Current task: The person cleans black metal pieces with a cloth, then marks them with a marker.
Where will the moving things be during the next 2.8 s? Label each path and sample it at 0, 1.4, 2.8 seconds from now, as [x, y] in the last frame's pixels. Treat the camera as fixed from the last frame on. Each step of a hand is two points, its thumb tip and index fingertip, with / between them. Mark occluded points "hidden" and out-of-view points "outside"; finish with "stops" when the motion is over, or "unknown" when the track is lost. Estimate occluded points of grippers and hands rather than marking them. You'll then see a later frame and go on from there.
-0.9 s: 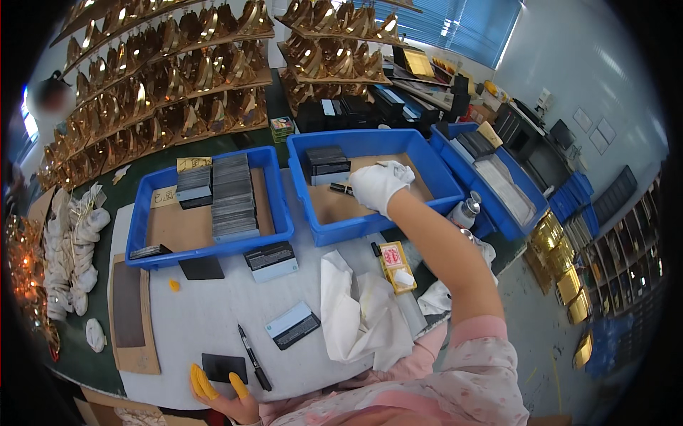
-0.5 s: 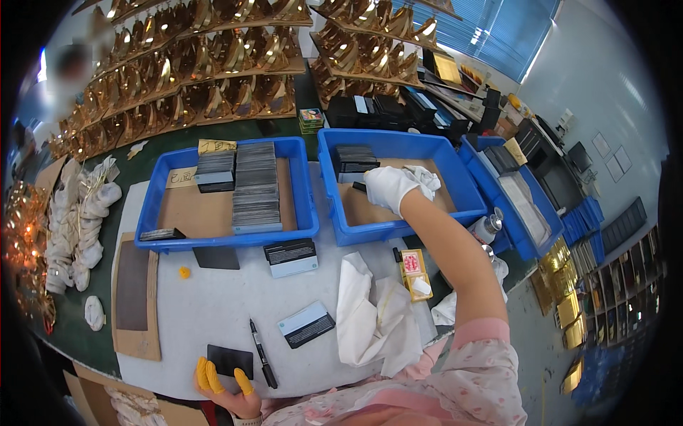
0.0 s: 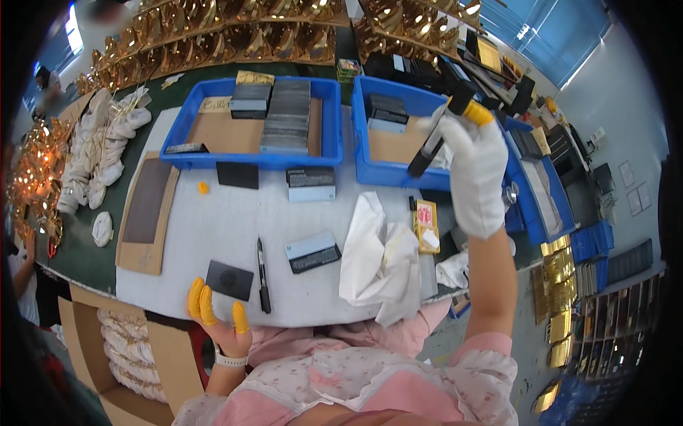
thick black marker: [435, 140] [392, 344] [360, 357]
left hand: [239, 304]/[207, 286] [314, 307]/[317, 328] [345, 346]/[337, 349]
right hand: [440, 121]/[439, 113] [396, 361]/[402, 344] [366, 367]/[385, 356]

